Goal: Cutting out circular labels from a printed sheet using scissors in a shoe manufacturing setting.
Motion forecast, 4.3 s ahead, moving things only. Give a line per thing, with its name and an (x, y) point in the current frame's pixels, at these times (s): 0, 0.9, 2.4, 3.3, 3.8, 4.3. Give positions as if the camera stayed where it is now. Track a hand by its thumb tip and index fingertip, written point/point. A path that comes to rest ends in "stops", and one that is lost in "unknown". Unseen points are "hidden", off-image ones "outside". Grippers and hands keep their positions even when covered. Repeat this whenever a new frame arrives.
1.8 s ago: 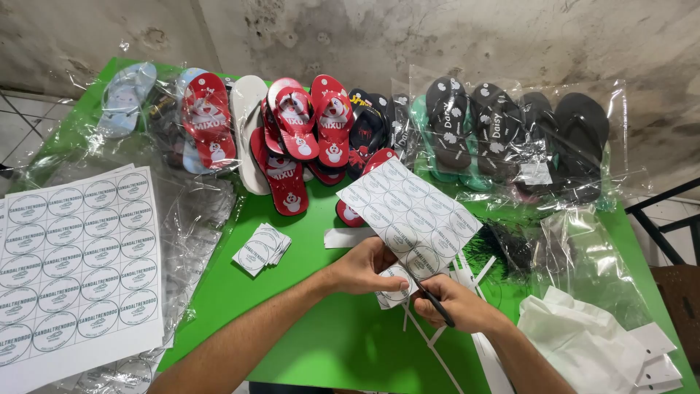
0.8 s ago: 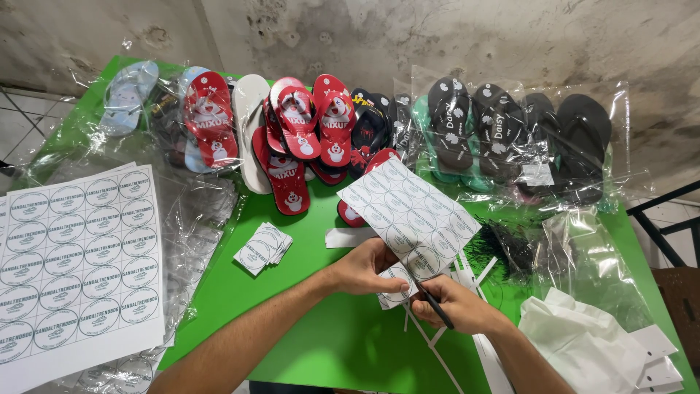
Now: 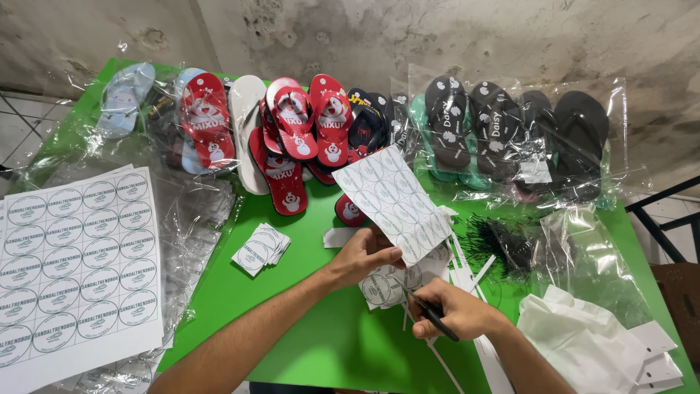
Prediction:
printed sheet of round labels: (392, 204) (408, 203) (392, 190) (402, 196) stops
black-handled scissors: (423, 305) (462, 259) (423, 282) stops
left hand: (401, 254)/(410, 255) (387, 244)/(395, 224) (402, 237)/(401, 232) (408, 244)/(403, 245) (405, 244)/(398, 237) (400, 239)/(394, 226)
right hand: (413, 335)/(428, 330) (440, 251)/(425, 239) (404, 287)/(418, 297) stops

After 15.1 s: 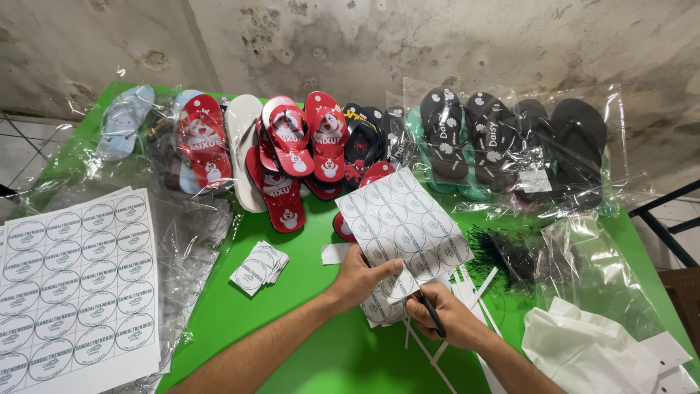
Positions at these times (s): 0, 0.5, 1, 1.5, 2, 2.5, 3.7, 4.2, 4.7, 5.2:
printed sheet of round labels: (402, 227) (404, 229) (404, 227) (386, 202) (386, 217) (367, 239) (359, 222) stops
black-handled scissors: (425, 301) (425, 302) (428, 308) (456, 279) (465, 274) (461, 271) (415, 291) stops
cut-out square label: (399, 285) (399, 286) (396, 287) (384, 311) stops
left hand: (404, 261)/(402, 263) (404, 262)/(400, 267) (393, 257)/(393, 249) (389, 254)/(385, 251) (391, 256)/(395, 264) (397, 264)/(405, 280) (399, 250)/(405, 268) stops
right hand: (409, 306)/(421, 317) (406, 308)/(423, 319) (402, 314)/(424, 320) (430, 272)/(422, 268) (436, 261)/(447, 266) (438, 259)/(440, 267) (395, 293)/(407, 305) stops

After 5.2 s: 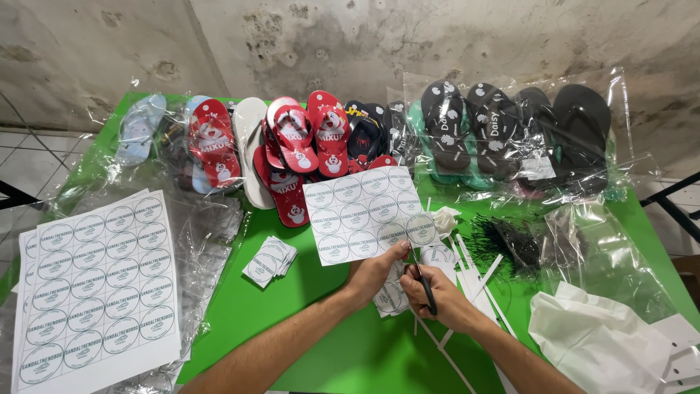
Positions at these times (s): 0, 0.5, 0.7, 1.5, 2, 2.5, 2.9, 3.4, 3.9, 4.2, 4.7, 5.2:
printed sheet of round labels: (365, 216) (367, 217) (367, 215) (368, 218) (369, 219) (371, 220) (371, 221) (373, 217) (374, 218) (376, 219) stops

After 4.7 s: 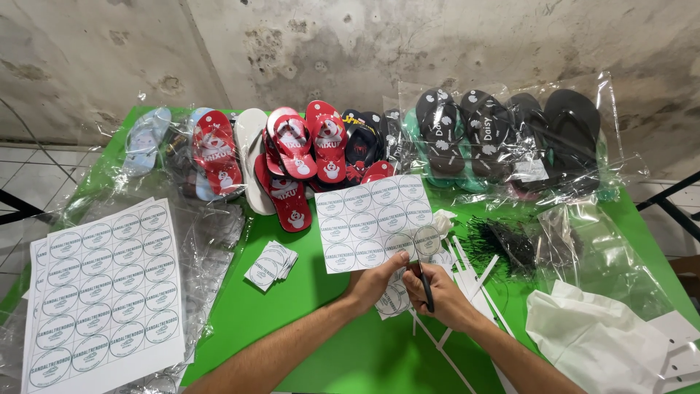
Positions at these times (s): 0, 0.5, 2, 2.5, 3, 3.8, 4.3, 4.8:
printed sheet of round labels: (375, 223) (377, 223) (380, 223) (380, 222) (369, 218) (410, 208) (413, 208) (396, 204)
black-handled scissors: (423, 277) (425, 277) (426, 277) (426, 277) (441, 275) (470, 253) (466, 254) (459, 258)
cut-out square label: (428, 241) (429, 242) (435, 246) (436, 247) (429, 259) (417, 279) stops
left hand: (405, 255)/(413, 256) (406, 255)/(415, 261) (410, 258)/(415, 262) (409, 257)/(414, 262) (396, 253)/(405, 252) (380, 234)/(385, 219) (401, 247)/(395, 243) (391, 240)/(382, 236)
right hand: (405, 276)/(414, 289) (406, 275)/(415, 288) (407, 274)/(417, 288) (406, 275)/(415, 288) (415, 271)/(421, 276) (445, 243)/(449, 243) (441, 240)/(446, 239) (434, 249)/(436, 252)

